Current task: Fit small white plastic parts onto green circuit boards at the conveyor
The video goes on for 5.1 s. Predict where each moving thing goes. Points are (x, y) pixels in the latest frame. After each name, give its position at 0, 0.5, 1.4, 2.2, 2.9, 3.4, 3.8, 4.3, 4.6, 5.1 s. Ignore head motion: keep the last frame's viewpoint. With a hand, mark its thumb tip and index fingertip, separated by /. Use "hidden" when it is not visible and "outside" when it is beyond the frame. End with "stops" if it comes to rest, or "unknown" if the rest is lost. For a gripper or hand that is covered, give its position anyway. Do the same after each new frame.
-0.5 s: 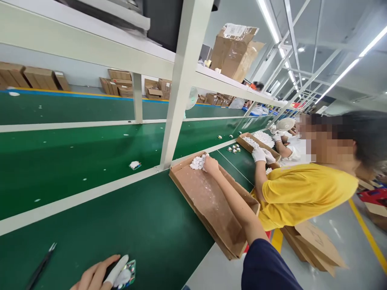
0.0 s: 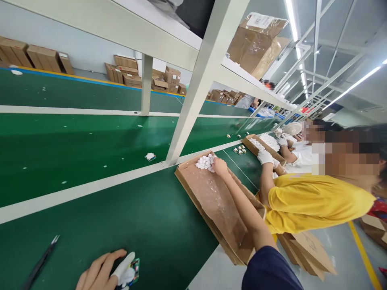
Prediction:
green circuit board with white top: hidden (130, 268) (140, 257) (137, 258) (141, 273) (140, 277) (138, 275) (137, 280) (137, 280) (140, 274)
small white plastic part: hidden (215, 162) hidden (177, 262) (160, 275) (145, 269) (139, 274) (138, 280) (138, 283) (140, 273)
right hand: (210, 162)/(213, 160) (209, 162)/(210, 164) (185, 258)/(186, 249) (178, 266)/(179, 258) (163, 277)/(159, 274) (145, 269)/(146, 254) (142, 278)/(146, 268) (132, 281)/(139, 270) (130, 284)/(138, 269) (139, 286)/(145, 267)

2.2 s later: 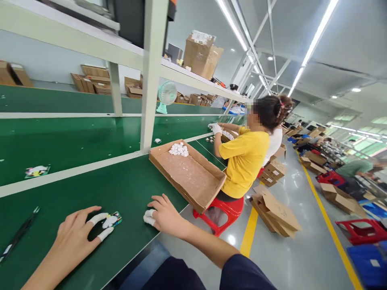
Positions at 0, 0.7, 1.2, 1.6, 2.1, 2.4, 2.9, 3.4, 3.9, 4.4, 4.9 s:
green circuit board with white top: (112, 221) (115, 228) (115, 231) (113, 230) (112, 232) (112, 232) (115, 230) (114, 234) (112, 232) stops
small white plastic part: (147, 218) (130, 220) (119, 226) (115, 230) (112, 232) (112, 232) (115, 229) (116, 233) (114, 232) stops
left hand: (102, 223)/(105, 217) (111, 236)/(112, 225) (111, 238)/(111, 228) (111, 239)/(109, 234) (110, 239)/(109, 232) (110, 241)/(108, 234) (112, 240)/(111, 229) (108, 240)/(110, 230) (107, 241)/(108, 230) (110, 240)/(107, 232) (111, 240)/(106, 234)
right hand: (148, 220)/(149, 216) (132, 220)/(128, 220) (119, 224)/(120, 217) (117, 231)/(120, 225) (107, 231)/(114, 227) (105, 231)/(114, 227) (114, 236)/(120, 227) (119, 233)/(121, 229) (115, 234)/(116, 229) (106, 232)/(113, 230) (107, 238)/(113, 230)

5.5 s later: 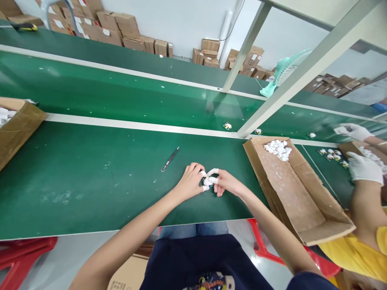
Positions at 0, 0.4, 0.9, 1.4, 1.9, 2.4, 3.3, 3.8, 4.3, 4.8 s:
right hand: (208, 180)/(207, 178) (210, 183)/(207, 178) (208, 184)/(207, 179) (208, 180)/(208, 179) (215, 189)/(211, 184) (214, 196)/(213, 202) (212, 183)/(210, 176) (212, 182)/(210, 180) (214, 186)/(220, 192) (214, 185)/(218, 183)

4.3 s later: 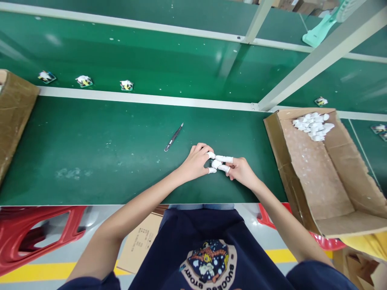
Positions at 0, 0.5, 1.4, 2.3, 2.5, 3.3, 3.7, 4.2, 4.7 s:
green circuit board with white top: (216, 164) (217, 162) (215, 159) (203, 161) (205, 161) (214, 164) (218, 164) stops
left hand: (214, 170)/(215, 160) (213, 167)/(215, 159) (214, 167)/(216, 159) (211, 159)/(212, 155) (211, 160)/(211, 154) (212, 169)/(213, 158) (214, 172)/(213, 160) (214, 172)/(212, 160) (200, 167)/(202, 172)
right hand: (219, 168)/(227, 173) (220, 166)/(225, 165) (217, 165)/(222, 168) (216, 163)/(219, 161) (219, 161)/(225, 161) (217, 162)/(217, 163) (216, 169)/(219, 165) (216, 159)/(216, 162) (217, 171)/(216, 160)

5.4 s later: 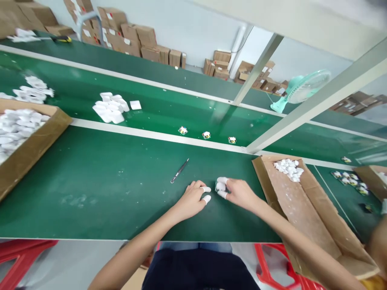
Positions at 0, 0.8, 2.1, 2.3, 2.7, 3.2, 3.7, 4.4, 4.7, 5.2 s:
green circuit board with white top: (220, 187) (284, 150) stops
green circuit board with white top: (206, 135) (211, 134) (219, 181) (219, 181) (219, 181) (219, 197) (217, 199) (219, 202) stops
green circuit board with white top: (183, 130) (183, 130) (211, 181) (208, 179) (207, 177) stops
small white plastic part: hidden hidden hidden hidden hidden (283, 184) (260, 193) (228, 205) (220, 201) (220, 203)
left hand: (206, 197)/(210, 193) (205, 183)/(210, 189) (205, 182)/(208, 173) (204, 180)/(205, 172) (215, 187)/(219, 175) (214, 197)/(221, 195) (211, 199)/(215, 197) (216, 207)/(215, 197) (216, 206)/(215, 199) (215, 207)/(214, 201)
right hand: (221, 189)/(221, 186) (208, 138)/(209, 135) (296, 160)/(299, 160) (290, 161)/(294, 159) (287, 162)/(290, 160) (284, 188)/(281, 187) (241, 214)/(237, 208) (231, 207)/(228, 204) (226, 207)/(220, 200) (219, 208)/(222, 202)

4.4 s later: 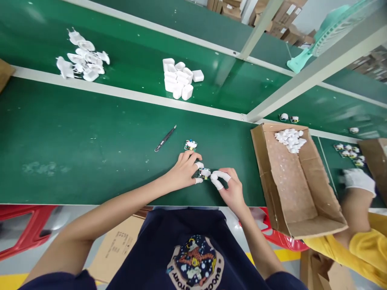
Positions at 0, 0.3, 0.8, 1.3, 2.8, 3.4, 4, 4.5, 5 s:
small white plastic part: (213, 176) (205, 172) (205, 174) (205, 174) (204, 171) (205, 172) stops
left hand: (201, 178)/(201, 169) (201, 177)/(201, 170) (200, 177)/(200, 172) (200, 176)/(201, 177) (198, 172)/(202, 166) (201, 175)/(203, 167) (201, 178)/(202, 170) (203, 180)/(206, 173) (203, 177)/(206, 175)
right hand: (216, 178)/(213, 175) (211, 178)/(206, 171) (205, 179)/(208, 173) (208, 170)/(207, 171) (206, 173)/(206, 168) (207, 167)/(205, 166) (211, 177)/(206, 170) (207, 181)/(206, 175) (206, 179)/(208, 179)

